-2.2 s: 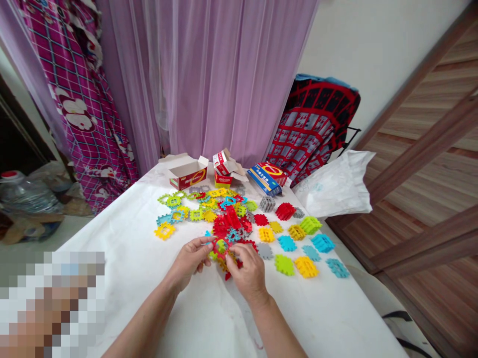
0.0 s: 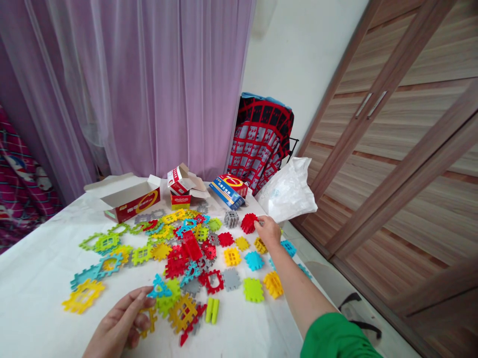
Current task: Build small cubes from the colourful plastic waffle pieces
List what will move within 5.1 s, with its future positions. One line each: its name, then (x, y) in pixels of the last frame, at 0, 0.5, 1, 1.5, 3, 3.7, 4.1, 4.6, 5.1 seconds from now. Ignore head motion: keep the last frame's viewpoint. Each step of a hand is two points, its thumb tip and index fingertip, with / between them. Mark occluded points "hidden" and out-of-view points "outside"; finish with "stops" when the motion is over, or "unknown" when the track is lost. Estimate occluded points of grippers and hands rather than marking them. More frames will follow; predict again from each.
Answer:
red square frame waffle piece: (213, 281) (213, 281) (213, 281) (213, 281) (184, 292) (184, 292) (177, 306) (175, 301) (180, 297)
red curved waffle piece: (191, 245) (191, 245) (189, 242) (164, 238) stops
left hand: (148, 295)/(151, 292) (145, 292)/(149, 289) (116, 289)/(121, 287) (94, 288)/(104, 286) (154, 299)/(157, 278) (158, 302)/(166, 283) (167, 307)/(167, 298) (168, 302)/(162, 313) (165, 300)/(167, 308)
right hand: (257, 222)/(257, 220) (243, 227)/(240, 225) (191, 251)/(193, 241) (196, 237)/(193, 236) (196, 294)/(188, 286) (195, 291)/(191, 301) (192, 297)/(190, 318) (189, 307)/(188, 289) (181, 315)/(190, 289)

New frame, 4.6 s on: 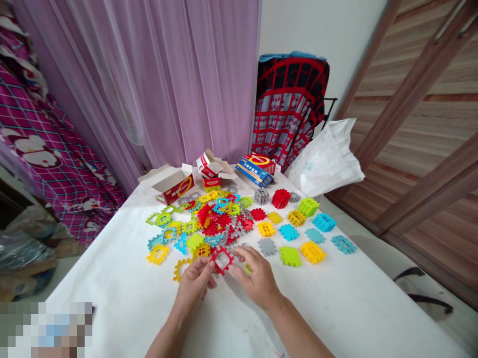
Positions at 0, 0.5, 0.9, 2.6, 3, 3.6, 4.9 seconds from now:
red square frame waffle piece: (222, 260) (225, 257) (225, 258) (281, 196) stops
right hand: (234, 263)/(231, 251) (228, 269)/(232, 251) (231, 269)/(233, 251) (283, 197)/(289, 193) (291, 199)/(289, 193) (247, 223)/(244, 226) (243, 226)/(242, 224)

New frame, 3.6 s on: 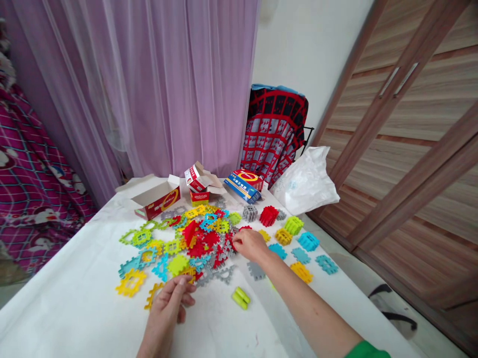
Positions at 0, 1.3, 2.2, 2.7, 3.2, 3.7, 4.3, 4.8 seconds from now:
left hand: (186, 278)/(191, 280) (177, 277)/(183, 279) (176, 279)/(182, 279) (178, 277)/(183, 279) (182, 278)/(184, 278) (180, 277)/(183, 280) stops
right hand: (237, 243)/(233, 246) (232, 246)/(231, 243) (232, 235)/(228, 230) (243, 239)/(250, 227) (243, 238)/(249, 227) (243, 238)/(248, 226) (213, 246)/(212, 242) (209, 246)/(212, 242)

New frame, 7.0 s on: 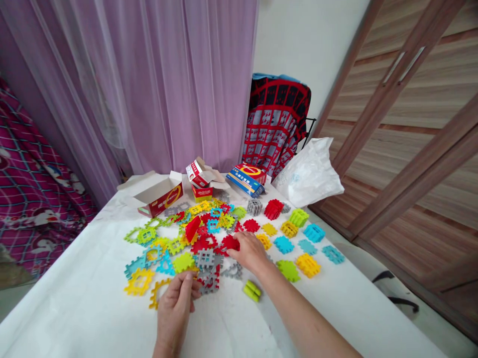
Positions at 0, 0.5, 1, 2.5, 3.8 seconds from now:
solid red square waffle piece: (230, 244) (254, 221) (253, 224) stops
right hand: (231, 249)/(234, 241) (253, 225)/(258, 218) (253, 229)/(258, 222) (251, 231)/(257, 223) (246, 262)/(242, 265)

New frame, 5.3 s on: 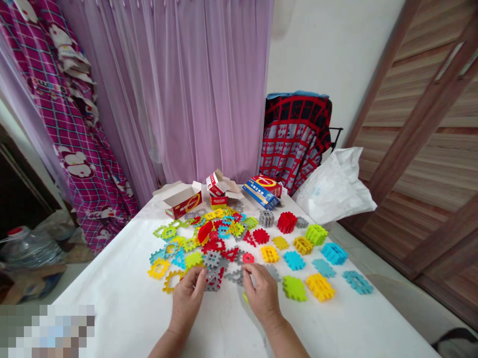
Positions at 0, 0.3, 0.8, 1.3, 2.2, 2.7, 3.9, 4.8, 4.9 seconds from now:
red window waffle piece: (214, 245) (214, 245) (211, 245) (230, 248) (215, 263) (220, 268) (216, 267) (287, 217) (287, 217)
left hand: (206, 272)/(207, 278) (199, 269)/(201, 278) (195, 263)/(198, 263) (206, 269)/(208, 266) (212, 266)/(208, 263) (218, 273)/(216, 268) (212, 267)/(209, 271) (207, 265)/(211, 268) (207, 264)/(211, 269)
right hand: (249, 272)/(241, 270) (235, 257)/(229, 253) (213, 246)/(217, 243) (236, 244)/(235, 250) (226, 268)/(223, 257) (229, 267)/(221, 256) (225, 277)/(223, 270) (294, 218)/(298, 217) (293, 218)/(297, 218)

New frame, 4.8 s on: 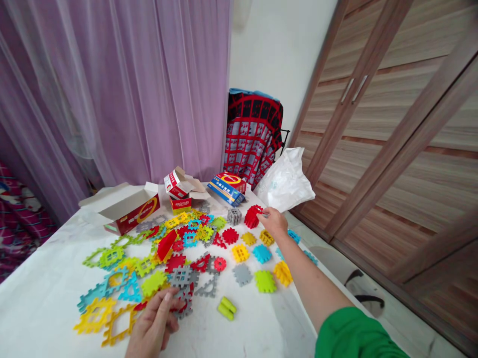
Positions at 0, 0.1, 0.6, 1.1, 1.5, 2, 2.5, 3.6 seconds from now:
left hand: (173, 293)/(178, 292) (173, 294)/(178, 293) (174, 295)/(178, 293) (175, 294)/(178, 293) (177, 294)/(178, 293) (169, 292)/(173, 291) (158, 291)/(162, 294) (148, 292)/(157, 294)
right hand: (259, 214)/(262, 213) (258, 214)/(261, 214) (258, 214)/(261, 213) (257, 215)/(259, 213) (261, 213)/(262, 213) (238, 236)/(234, 237) (217, 249)/(215, 254) (201, 256)/(199, 256)

